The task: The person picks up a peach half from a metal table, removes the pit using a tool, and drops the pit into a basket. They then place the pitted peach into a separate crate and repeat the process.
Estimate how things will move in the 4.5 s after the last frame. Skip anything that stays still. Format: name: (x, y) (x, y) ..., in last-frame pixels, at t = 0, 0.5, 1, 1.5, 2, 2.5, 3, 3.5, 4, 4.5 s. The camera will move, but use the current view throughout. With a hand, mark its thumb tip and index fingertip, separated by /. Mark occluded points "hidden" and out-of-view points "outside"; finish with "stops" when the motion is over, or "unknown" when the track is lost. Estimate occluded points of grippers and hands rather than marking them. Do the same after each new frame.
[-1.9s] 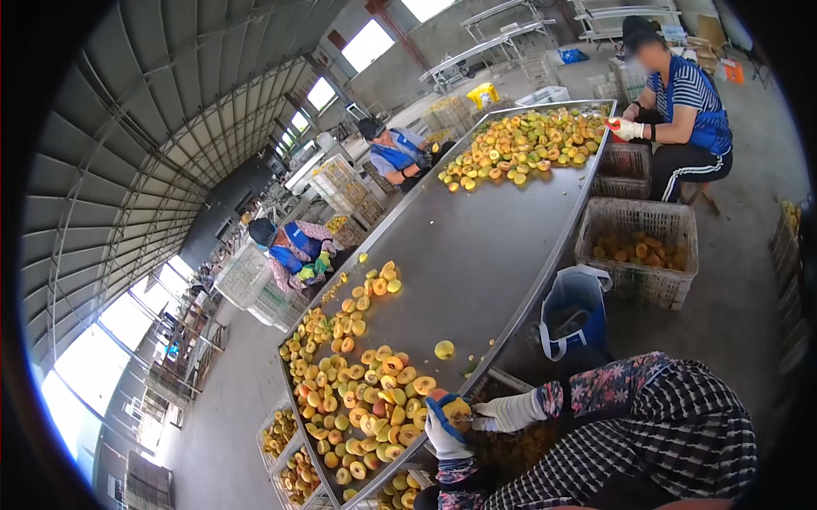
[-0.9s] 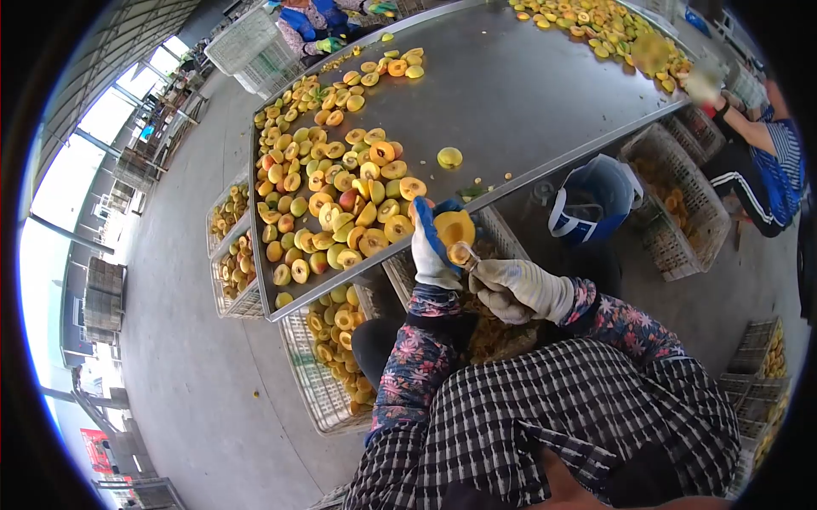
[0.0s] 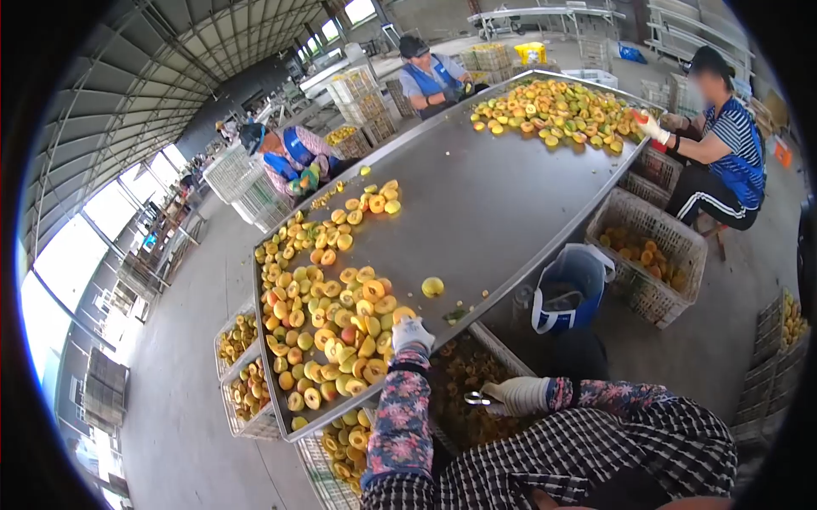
metal pitting tool: (480, 399) (448, 362) (447, 376) (454, 353) (447, 349) (450, 377) (447, 371) (456, 373) (453, 368) (448, 374)
peach half: (405, 316) (412, 356) (429, 371) (431, 362) (432, 366) (435, 371) (431, 367) (442, 372) (438, 365) (434, 368)
left hand: (430, 332)/(419, 323) (384, 348)/(407, 333) (393, 359)/(426, 349) (405, 351)/(426, 339) (400, 358)/(421, 347) (399, 359)/(420, 356) (397, 358)/(419, 346) (408, 359)/(436, 351) (418, 363)/(432, 344) (397, 362)/(430, 348)
right hand: (490, 411)/(488, 399) (460, 381)/(458, 364) (456, 389)/(461, 385) (461, 368)/(454, 351) (455, 371)/(456, 352) (457, 391)/(463, 377) (459, 383)/(457, 373) (473, 379)/(470, 366) (457, 386)/(458, 376) (458, 386)/(459, 371)

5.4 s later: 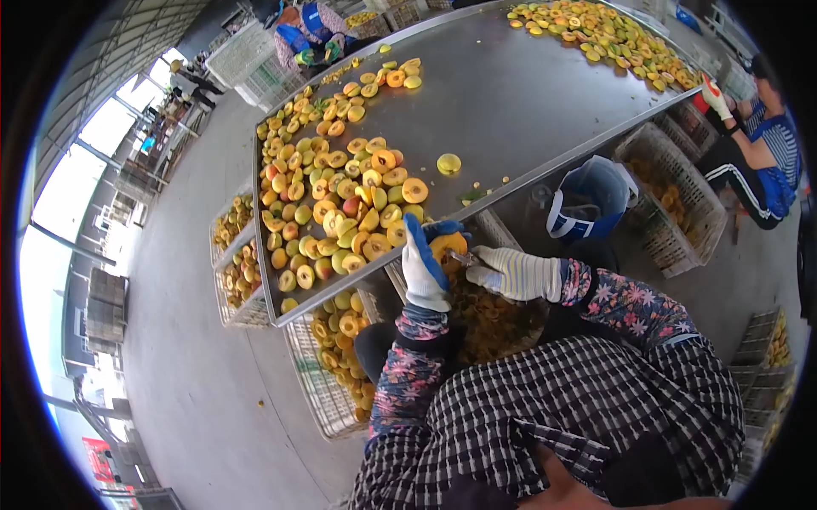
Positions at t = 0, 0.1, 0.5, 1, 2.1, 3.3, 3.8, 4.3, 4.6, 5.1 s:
metal pitting tool: (463, 259) (462, 258) (459, 263) (463, 275) (483, 252) (453, 244) (444, 258) (452, 264) stops
peach half: (448, 249) (447, 249) (444, 251) (457, 262) (427, 252) hidden hidden hidden hidden hidden
peach half: (398, 233) (398, 233) (398, 233) (398, 233) (398, 233) (419, 239) (429, 251) (441, 250) stops
left hand: (405, 221)/(450, 225) (407, 217)/(451, 226) (405, 223)/(450, 231) (434, 220)/(467, 248) (401, 236)/(412, 230) (383, 229)/(412, 214) (405, 240)/(415, 227) (440, 244)/(433, 225) (442, 246)/(435, 230) (427, 239)/(435, 227)
right hand: (469, 280)/(472, 278) (459, 273)/(463, 276) (461, 273)/(461, 277) (463, 286)/(458, 282) (488, 266)/(486, 273) (463, 266)/(467, 249) (451, 278)/(456, 260) (453, 278)/(453, 269) (456, 273)/(460, 287) (457, 280)/(458, 273)

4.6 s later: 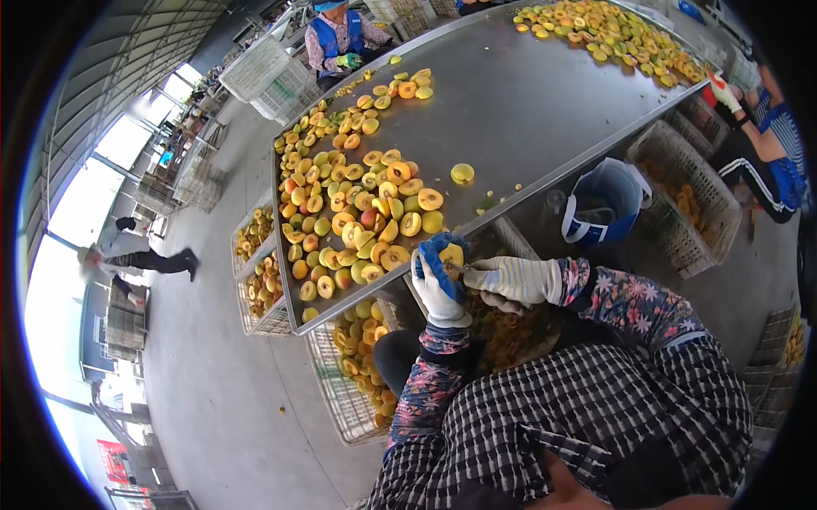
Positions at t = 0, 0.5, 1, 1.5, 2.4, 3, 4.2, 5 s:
metal pitting tool: (461, 270) (465, 271) (468, 271) (468, 279) (480, 280) (497, 266) (502, 269) (460, 272)
peach half: (451, 258) (453, 259) (456, 264) (464, 278) (478, 273) (462, 271) hidden hidden
peach half: hidden hidden hidden hidden hidden hidden (429, 205) (444, 263)
left hand: (452, 255)/(444, 240) (437, 249)/(445, 237) (423, 233)/(459, 234) (455, 244)/(472, 254) (454, 246)/(479, 251) (447, 244)/(462, 243) (426, 201)/(421, 193) (417, 259)/(436, 244)
right hand: (464, 281)/(470, 294) (467, 287)/(470, 280) (472, 288)/(475, 283) (474, 278)/(490, 304) (487, 276)/(493, 306) (505, 268)/(505, 294) (506, 277)/(505, 284) (470, 290)/(476, 269)

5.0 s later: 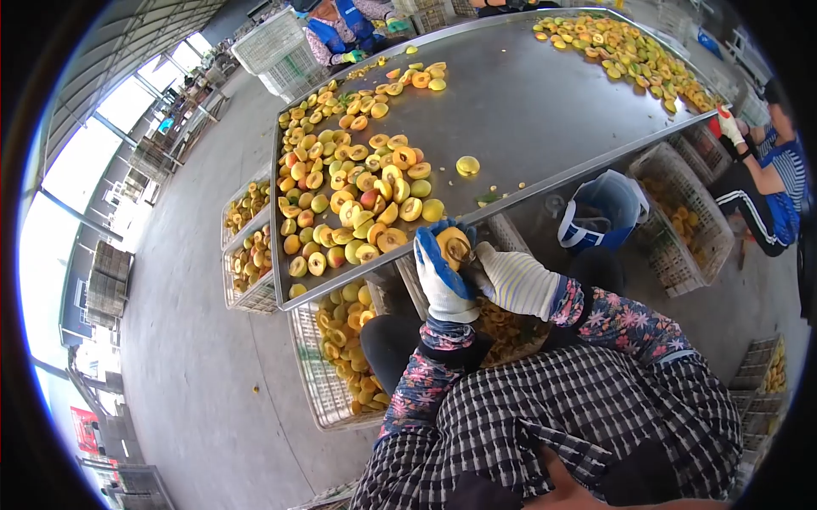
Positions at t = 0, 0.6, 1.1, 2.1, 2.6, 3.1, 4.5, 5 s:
metal pitting tool: (466, 258) (473, 265) (474, 267) (499, 294) (490, 279) (455, 246) (472, 260) (498, 276)
peach half: (452, 246) (460, 253) (474, 251) hidden hidden hidden hidden hidden
peach half: (392, 240) (392, 240) (392, 240) (392, 240) (398, 218) (439, 241) (465, 251) (402, 257)
left hand: (426, 238)/(445, 227) (428, 221)/(465, 227) (452, 228)/(470, 233) (386, 231)/(367, 247) (396, 210)/(387, 202) (398, 226)/(431, 211) (442, 214)/(471, 227) (388, 233)/(399, 235)
right hand: (474, 277)/(481, 256) (476, 277)/(477, 283) (476, 270)/(480, 292) (511, 303)/(506, 283) (500, 295)/(502, 278) (461, 263)/(471, 244) (479, 259)/(481, 290) (504, 283)/(505, 297)

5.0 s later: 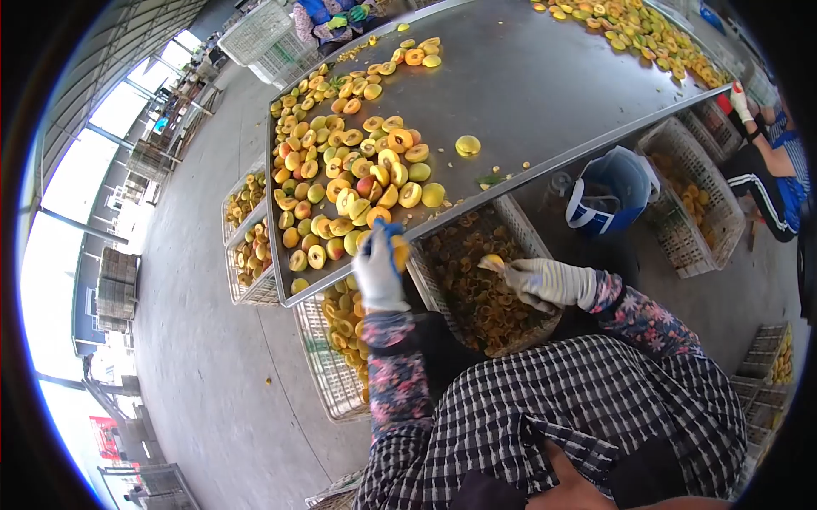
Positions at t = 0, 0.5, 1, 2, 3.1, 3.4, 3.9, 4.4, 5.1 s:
metal pitting tool: (502, 269) (508, 277) (500, 275) (463, 249) (472, 262) (471, 253) (507, 284) (501, 276) (485, 257)
peach half: (410, 195) (412, 193) (398, 191) (445, 238) (461, 247) (463, 236) (364, 287) hidden hidden
left hand: (382, 227)/(394, 228) (411, 188)/(416, 175) (398, 186)/(394, 174) (411, 217)/(437, 212) (441, 212)/(465, 222) (436, 203)/(454, 214) (354, 257)/(356, 256) (385, 218)/(375, 205) (368, 190)/(378, 187)
right hand: (507, 278)/(510, 290) (521, 290)/(511, 267) (513, 286)/(501, 258) (476, 267)/(483, 248) (475, 273)/(481, 289) (480, 253)/(479, 282) (514, 297)/(516, 275) (513, 291)/(504, 267) (496, 280)/(494, 255)

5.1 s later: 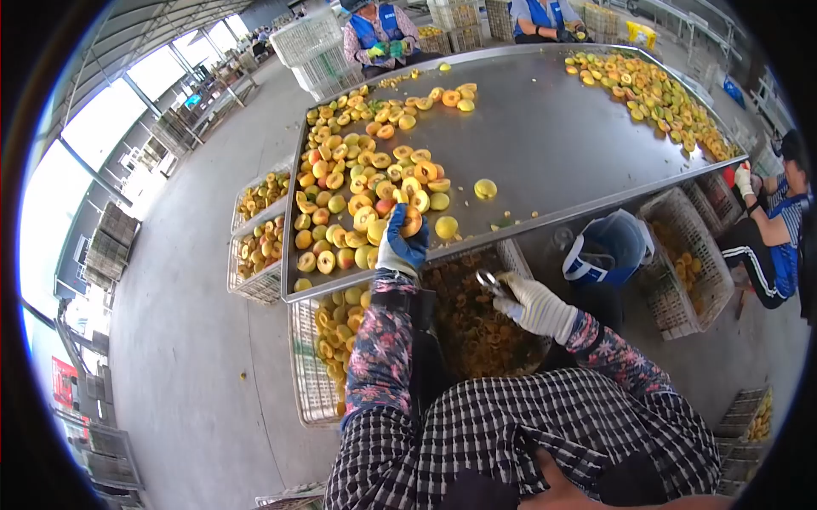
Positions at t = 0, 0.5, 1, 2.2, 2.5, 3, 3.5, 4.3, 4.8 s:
metal pitting tool: (492, 283) (469, 261) (474, 282) (501, 294) (503, 309) (502, 301) (465, 249) (472, 278) (483, 280)
peach half: (408, 222) (456, 251) (460, 268) (433, 272) hidden hidden hidden hidden hidden
peach half: (381, 258) (381, 258) (381, 258) (381, 258) (381, 258) (397, 228) (448, 243) (463, 260) (480, 267)
left hand: (395, 206)/(404, 207) (417, 228)/(451, 229) (429, 235)/(463, 244) (423, 243)/(437, 255) (353, 260)/(345, 264) (397, 220)/(398, 215) (414, 226)/(446, 219) (435, 237)/(460, 239) (467, 232)/(489, 248)
right hand: (498, 305)/(499, 284) (476, 281)/(483, 259) (480, 297)/(484, 284) (505, 311)/(507, 302) (518, 327)/(509, 300) (511, 318)/(508, 294) (472, 274)/(478, 251) (475, 297)/(475, 291) (491, 293)/(486, 309)

